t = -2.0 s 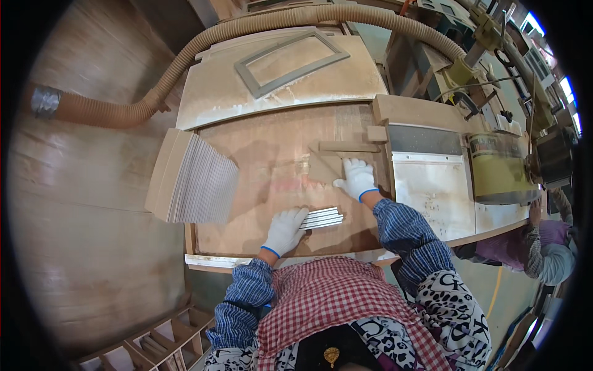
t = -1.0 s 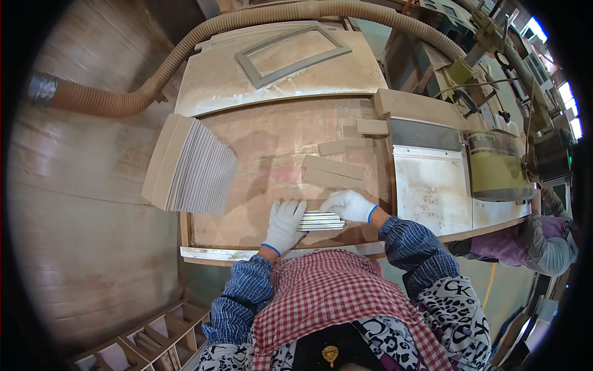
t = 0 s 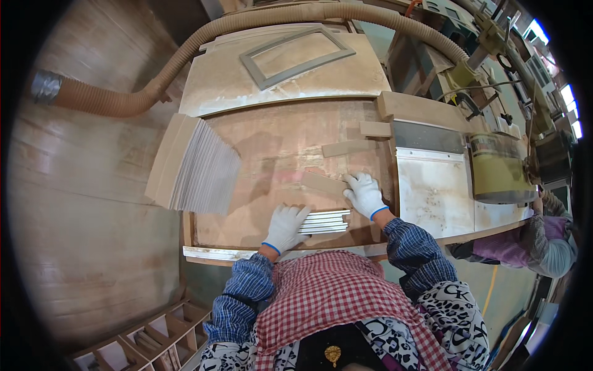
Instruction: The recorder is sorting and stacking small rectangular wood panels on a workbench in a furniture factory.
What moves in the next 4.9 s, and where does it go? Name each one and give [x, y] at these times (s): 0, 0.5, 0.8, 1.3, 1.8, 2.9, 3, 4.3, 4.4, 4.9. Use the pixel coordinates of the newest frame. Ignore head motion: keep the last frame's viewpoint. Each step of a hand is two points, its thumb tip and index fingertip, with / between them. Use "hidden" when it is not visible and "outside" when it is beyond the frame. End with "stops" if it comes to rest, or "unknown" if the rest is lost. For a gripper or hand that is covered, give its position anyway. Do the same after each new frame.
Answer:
small wood panel: [329, 185] [320, 203] hidden hidden hidden hidden hidden hidden hidden hidden
small wood panel: [347, 147] [347, 147] [346, 149] [324, 199] hidden hidden hidden hidden hidden hidden
small wood panel: [375, 129] [375, 129] [375, 129] [375, 129] [357, 131] [321, 199] [320, 202] hidden hidden hidden
small wood panel: hidden hidden hidden hidden hidden hidden hidden [346, 144] [346, 144] [334, 156]
left hand: [308, 236]/[310, 209] [308, 234]/[305, 202] [310, 234]/[308, 203] [310, 232]/[306, 200] [310, 235]/[306, 204] [309, 231]/[304, 199] [309, 232]/[304, 199] [298, 236]/[295, 204] stops
right hand: [345, 192]/[347, 178] [326, 209]/[326, 200] [354, 155]/[350, 142] [321, 200]/[317, 194] [357, 137]/[356, 135] [304, 196]/[305, 196] [308, 197]/[310, 198] [363, 145]/[356, 124] [363, 138]/[358, 126] [341, 160]/[342, 155]

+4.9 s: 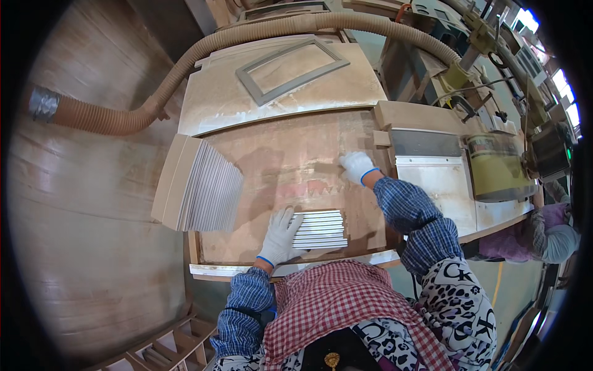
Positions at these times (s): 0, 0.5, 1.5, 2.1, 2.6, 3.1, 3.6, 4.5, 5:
small wood panel: [337, 168] [306, 202] hidden hidden hidden hidden hidden hidden hidden
small wood panel: [381, 138] [381, 138] [343, 162] [321, 206] hidden hidden hidden hidden hidden
small wood panel: hidden hidden [372, 142] [340, 136] [319, 176] [319, 204] hidden hidden hidden
small wood panel: hidden hidden hidden [372, 134] [372, 134] [372, 134] [336, 172] [325, 195] hidden
small wood panel: hidden hidden hidden hidden [379, 140] [379, 140] [379, 140] [346, 155] [315, 198]
right hand: [344, 172]/[345, 166] [308, 210]/[305, 201] [359, 168]/[356, 158] [338, 160]/[337, 144] [333, 181]/[331, 174] [345, 165]/[340, 153] [345, 181]/[340, 172] [350, 159]/[346, 149] [319, 197]/[319, 194]

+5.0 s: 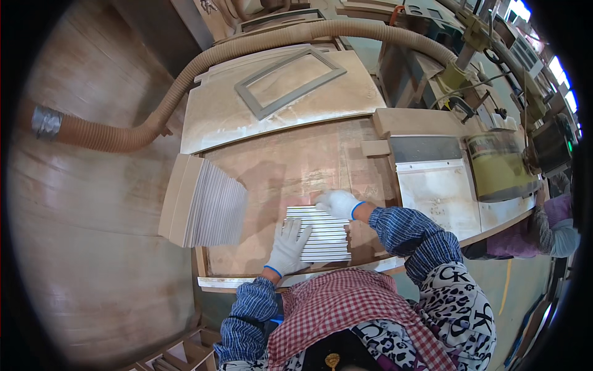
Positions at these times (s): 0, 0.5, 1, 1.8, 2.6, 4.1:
small wood panel: [375, 147] [357, 160] [328, 177] [319, 203] hidden hidden
small wood panel: hidden [384, 146] [384, 146] [341, 154] [318, 198] hidden
right hand: [321, 206]/[321, 203] [357, 171]/[354, 167] [337, 184]/[336, 177] [356, 167]/[348, 159] [320, 202]/[316, 200] [364, 153]/[360, 145]

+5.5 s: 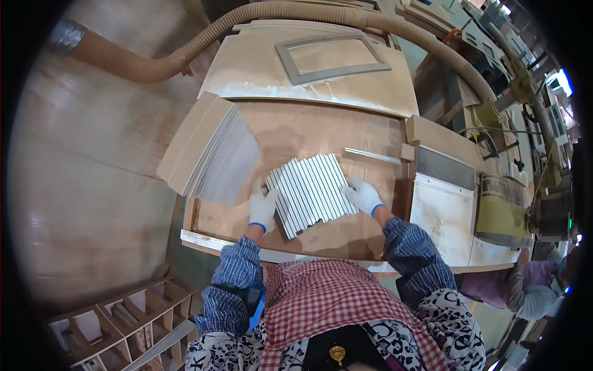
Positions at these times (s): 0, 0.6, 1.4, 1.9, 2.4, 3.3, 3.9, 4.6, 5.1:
bundle of white-edged wood panels: [310, 194] [309, 190] [336, 176] [334, 182] [273, 176] [242, 179] [239, 169] [242, 177] [245, 170]
left hand: [274, 193]/[262, 182] [278, 193]/[275, 192] [310, 172]/[306, 153] [334, 176]/[325, 166] [265, 172]/[263, 167] [203, 228]/[216, 221] [192, 201]/[215, 186] [216, 217]/[230, 206] [229, 215]/[239, 210]
right hand: [343, 188]/[344, 185] [340, 187]/[344, 186] [346, 190]/[347, 184] [326, 194]/[324, 190] [278, 196]/[277, 194] [278, 176]/[282, 177] [250, 122]/[257, 137] [264, 154]/[258, 156] [292, 154]/[292, 155]

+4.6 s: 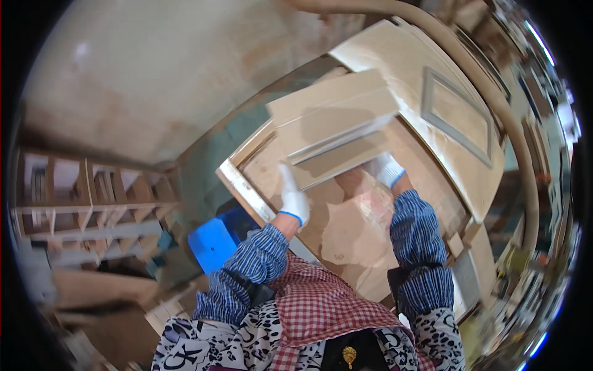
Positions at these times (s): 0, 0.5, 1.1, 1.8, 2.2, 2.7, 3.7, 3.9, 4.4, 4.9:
bundle of white-edged wood panels: [338, 160] [352, 160] stops
small bunch of white-edged wood panels: [430, 229] [430, 229] [425, 222] [420, 223] [351, 248] [354, 250] [350, 240] [351, 240] [350, 241] [339, 249]
left hand: [279, 168]/[294, 166] [288, 174]/[298, 175] [335, 226]/[335, 226] [332, 233]/[332, 235] [348, 243]/[361, 227] [336, 241]/[342, 233] [330, 226]/[338, 210] [333, 230]/[342, 217] [331, 227]/[338, 214] [320, 235]/[325, 221]
right hand: [359, 149]/[351, 146] [381, 169]/[376, 168] [423, 230]/[436, 216] [409, 231]/[424, 223] [348, 247]/[355, 245] [442, 230]/[445, 225] [349, 227]/[352, 218] [373, 242]/[378, 235] [360, 255]/[369, 247] [344, 267]/[356, 254]

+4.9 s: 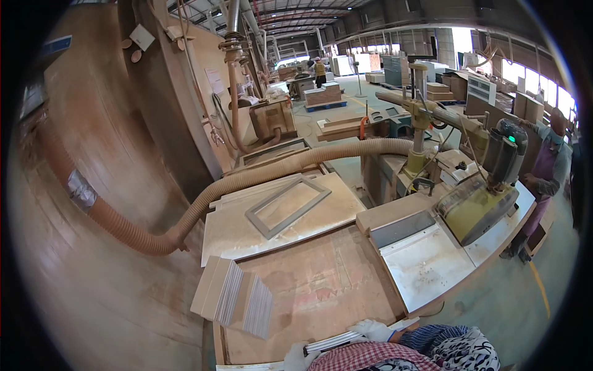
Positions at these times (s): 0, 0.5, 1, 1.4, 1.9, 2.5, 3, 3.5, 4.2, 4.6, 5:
left hand: [316, 352]/[307, 344] [314, 348]/[306, 341] [315, 349]/[310, 341] [312, 349]/[307, 343] [331, 333]/[327, 326] [342, 331]/[339, 326] [342, 331]/[339, 327] [359, 329]/[356, 325] [375, 334]/[370, 331] [375, 334]/[370, 332] [373, 337]/[366, 336]
right hand: [353, 342]/[349, 330] [349, 341]/[346, 328] [350, 341]/[347, 329] [348, 339]/[347, 329] [342, 337]/[345, 333] [342, 336]/[344, 334] [343, 337]/[345, 336] [336, 335]/[342, 332] stops

